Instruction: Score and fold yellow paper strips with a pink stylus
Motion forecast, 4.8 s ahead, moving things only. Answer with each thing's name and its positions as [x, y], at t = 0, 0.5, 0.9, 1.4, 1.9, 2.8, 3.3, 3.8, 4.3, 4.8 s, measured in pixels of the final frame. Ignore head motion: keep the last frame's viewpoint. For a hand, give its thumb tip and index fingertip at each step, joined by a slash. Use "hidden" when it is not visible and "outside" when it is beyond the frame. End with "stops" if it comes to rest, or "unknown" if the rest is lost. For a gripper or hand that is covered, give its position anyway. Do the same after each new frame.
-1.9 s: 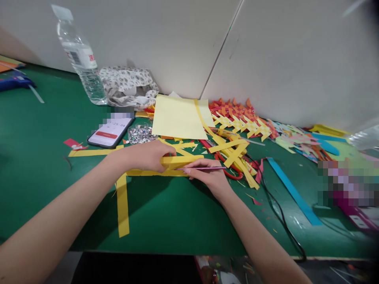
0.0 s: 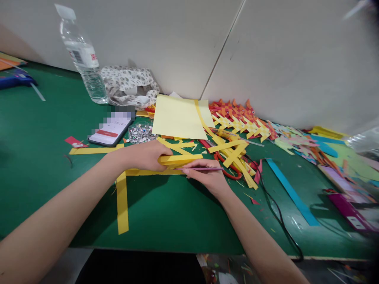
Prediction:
pink stylus: [200, 169] [200, 168] [206, 167] [210, 167] [214, 165] [220, 164] [226, 163] [225, 158] [225, 160] [203, 164]
right hand: [183, 171]/[184, 169] [183, 171]/[184, 168] [190, 171]/[191, 168] [194, 169]/[195, 168] [198, 168]/[199, 167] [203, 166]/[205, 167] [210, 165]/[211, 166] [210, 161]/[213, 162] [214, 157]/[215, 160] [192, 166]/[192, 166]

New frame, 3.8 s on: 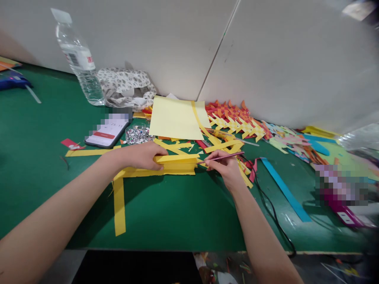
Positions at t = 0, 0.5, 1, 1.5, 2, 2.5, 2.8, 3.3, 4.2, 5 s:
pleated yellow paper: [162, 166] [161, 166] [162, 166] [161, 166] [162, 166] [162, 166] [161, 166] [161, 165] [162, 165] [164, 142]
pink stylus: [220, 158] [220, 159] [199, 164] [204, 162] [211, 160] [220, 159] [235, 160] [204, 165] [216, 161] [225, 157]
left hand: [163, 168]/[160, 166] [162, 167]/[161, 166] [163, 168]/[160, 167] [163, 168]/[160, 166] [163, 168]/[158, 165] [163, 168]/[157, 166] [164, 167]/[157, 165] [163, 168]/[160, 166] [163, 167]/[157, 165] [175, 138]/[169, 133]
right hand: [206, 161]/[208, 161] [209, 157]/[210, 159] [188, 165]/[189, 166] [194, 162]/[197, 165] [199, 160]/[202, 163] [208, 158]/[211, 162] [220, 158]/[222, 164] [191, 168]/[191, 168] [202, 160]/[206, 165] [217, 145]/[209, 147]

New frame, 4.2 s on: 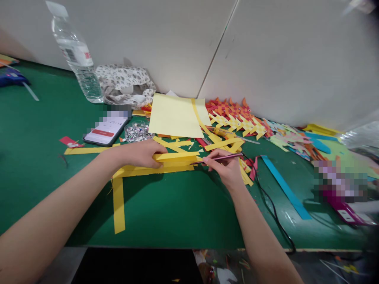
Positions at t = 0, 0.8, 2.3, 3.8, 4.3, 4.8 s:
pleated yellow paper: [161, 163] [163, 139] [173, 153] [178, 164] [174, 159] [176, 164]
pink stylus: [216, 159] [226, 154] [268, 157] [226, 154] [233, 152] [214, 155]
left hand: [162, 165]/[156, 163] [174, 136]/[169, 130] [180, 157]/[179, 140] [176, 168]/[187, 143] [161, 170]/[177, 147] [160, 167]/[175, 160]
right hand: [202, 158]/[206, 163] [217, 143]/[209, 145] [234, 144]/[262, 145] [212, 149]/[215, 147] [238, 151]/[226, 141] [206, 151]/[200, 155]

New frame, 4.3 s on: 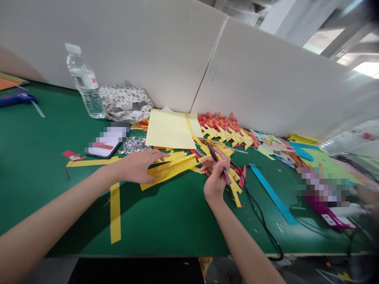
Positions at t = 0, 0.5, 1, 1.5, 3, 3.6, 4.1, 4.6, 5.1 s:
pleated yellow paper: [168, 169] [170, 174] stops
pink stylus: [218, 162] [202, 165] [199, 164] [188, 170] [185, 171] [192, 169] [200, 167] [186, 172] [185, 171]
left hand: [156, 179]/[170, 158] [155, 177]/[169, 169] stops
right hand: [222, 161]/[212, 152] [195, 161]/[191, 165] [193, 162]/[195, 164] [180, 168]/[184, 171] [176, 173]/[181, 173] [185, 167]/[191, 171] [193, 164]/[198, 169] [176, 175]/[179, 173] [177, 173]/[181, 174]

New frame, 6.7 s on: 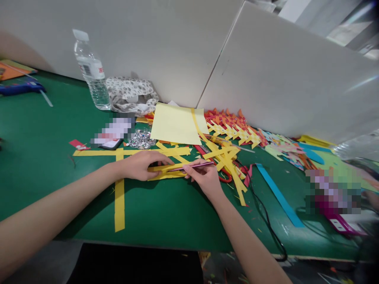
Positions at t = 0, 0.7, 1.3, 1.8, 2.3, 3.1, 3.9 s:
pink stylus: [192, 166] [197, 165] [196, 165] [197, 166] [202, 164] [203, 165] [182, 168]
left hand: [160, 172]/[173, 165] [160, 172]/[173, 166] [159, 172]/[172, 165] [156, 172]/[168, 157] [152, 169]/[151, 168] [151, 175]/[152, 169] [148, 173]/[152, 170]
right hand: [184, 167]/[187, 168] [190, 165]/[194, 168] [187, 166]/[191, 169] [188, 165]/[193, 168] [194, 162]/[198, 167] [195, 162]/[199, 167] [174, 168]/[178, 170]

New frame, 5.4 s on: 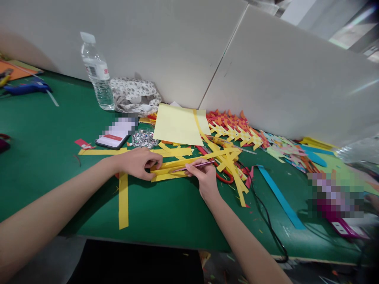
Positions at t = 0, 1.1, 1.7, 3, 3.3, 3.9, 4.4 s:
pink stylus: [193, 166] [186, 167] [193, 166] [180, 168] [183, 167] [179, 168] [180, 167]
right hand: [185, 164]/[191, 167] [179, 166]/[183, 168] [184, 164]/[190, 167] [170, 168]/[176, 170] [175, 165]/[181, 168] [170, 169]/[174, 170] [171, 168]/[175, 169]

